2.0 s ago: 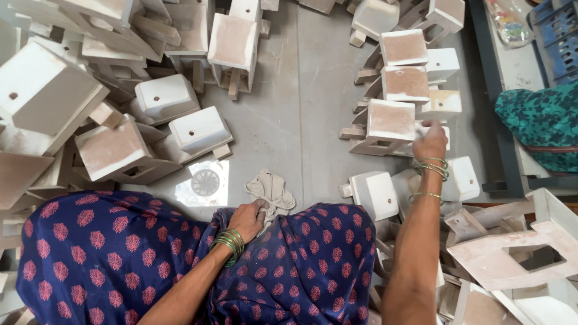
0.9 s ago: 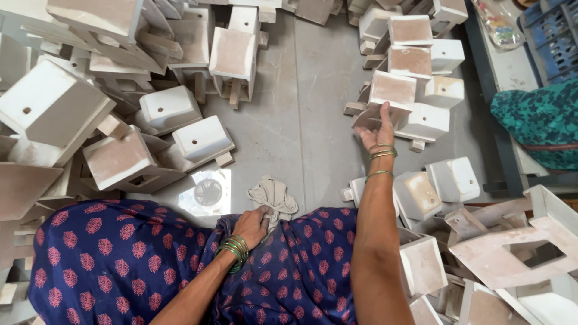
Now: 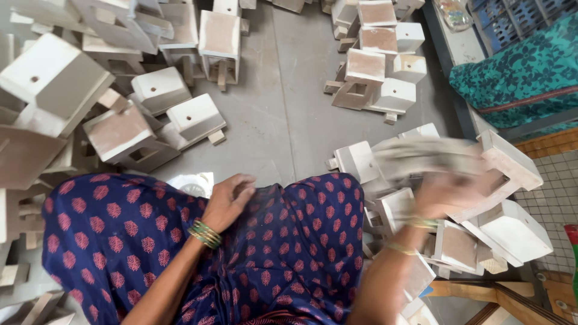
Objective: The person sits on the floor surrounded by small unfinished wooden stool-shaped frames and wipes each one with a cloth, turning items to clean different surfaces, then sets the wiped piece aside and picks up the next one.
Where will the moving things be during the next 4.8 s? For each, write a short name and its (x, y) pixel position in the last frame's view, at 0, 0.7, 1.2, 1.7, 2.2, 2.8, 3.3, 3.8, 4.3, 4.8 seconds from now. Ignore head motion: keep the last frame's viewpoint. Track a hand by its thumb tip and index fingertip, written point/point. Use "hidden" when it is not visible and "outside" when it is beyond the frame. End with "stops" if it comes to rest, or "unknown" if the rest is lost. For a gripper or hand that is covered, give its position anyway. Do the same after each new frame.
grey wiping cloth: (424, 155) (472, 133) (279, 125) (251, 149) (234, 162) (245, 183) (245, 125) (269, 139) (263, 139) (274, 136)
white wooden toy frame: (492, 197) (488, 171) (287, 110) (274, 134) (261, 143) (259, 143) (270, 139) stops
left hand: (251, 188)/(251, 177) (246, 190)/(246, 182) (256, 189)/(227, 157) (257, 178)/(230, 146) (226, 170)/(224, 162) (233, 182)/(227, 163) (245, 164)/(222, 121) (249, 162)/(226, 117) (249, 163)/(228, 119) (243, 166)/(225, 125)
right hand: (455, 168)/(474, 155) (502, 133)/(535, 125) (294, 116)/(317, 100) (241, 151)/(258, 137) (226, 165)/(239, 152) (251, 168)/(251, 157) (238, 135)/(244, 116) (235, 138)/(230, 116) (237, 144)/(227, 119) (243, 145)/(232, 118)

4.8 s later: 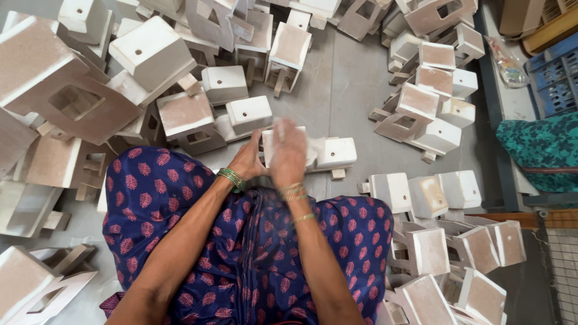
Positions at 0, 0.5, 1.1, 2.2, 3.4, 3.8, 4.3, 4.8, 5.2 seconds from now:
grey wiping cloth: (311, 149) (353, 160) (336, 153) (347, 167) (325, 156) (326, 172) (329, 121) (355, 146) (358, 154)
white wooden toy frame: (310, 152) (307, 152) (305, 150) (305, 143) (302, 136) (306, 141) (313, 148) (316, 150) (323, 126)
left hand: (274, 171)/(266, 128) (301, 149)/(287, 118) (301, 143)/(289, 124) (312, 159)/(291, 114) (308, 154)/(286, 111) (311, 158)/(292, 115) (325, 164)/(302, 126) (314, 154)/(312, 118) (313, 140)/(308, 104)
right hand: (280, 151)/(277, 124) (334, 151)/(336, 134) (318, 165)/(310, 145) (361, 151)/(363, 148) (326, 150)/(331, 144) (320, 161)/(323, 160) (321, 151)/(319, 133) (355, 148)/(368, 134) (327, 161)/(356, 149)

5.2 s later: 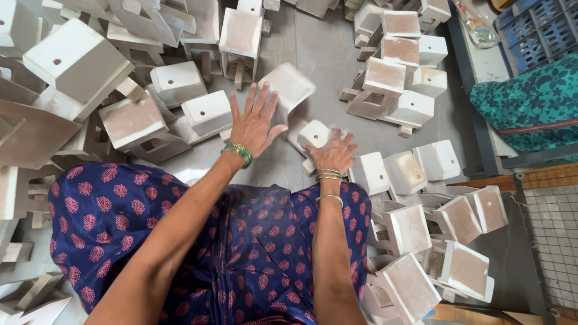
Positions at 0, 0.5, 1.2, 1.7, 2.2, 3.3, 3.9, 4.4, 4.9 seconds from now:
grey wiping cloth: (336, 137) (299, 155) (291, 163) (292, 169) (318, 125) (318, 136) (318, 123) (316, 127) (307, 134)
white wooden toy frame: (296, 113) (290, 112) (291, 111) (290, 112) (288, 129) (287, 127) stops
left hand: (286, 129)/(275, 93) (272, 169)/(272, 125) (259, 167)/(274, 123) (271, 169)/(269, 130) (267, 189)/(265, 154) (279, 170)/(271, 141) stops
right hand: (305, 149)/(334, 132) (310, 142)/(314, 137) (280, 159)/(280, 147) (288, 160)/(290, 153) (316, 122)/(319, 113) (305, 139)/(308, 130) (314, 128)/(316, 123) (311, 127)/(313, 126) (302, 136)/(304, 134)

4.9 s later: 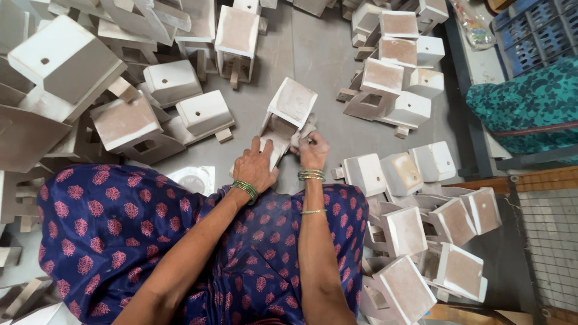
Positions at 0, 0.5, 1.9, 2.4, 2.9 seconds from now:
grey wiping cloth: (303, 134) (306, 127) (316, 117) (306, 154) (292, 85)
right hand: (298, 136)/(300, 134) (306, 129)/(312, 125) (314, 119)/(319, 111) (311, 148)/(309, 138) (291, 110)/(289, 96)

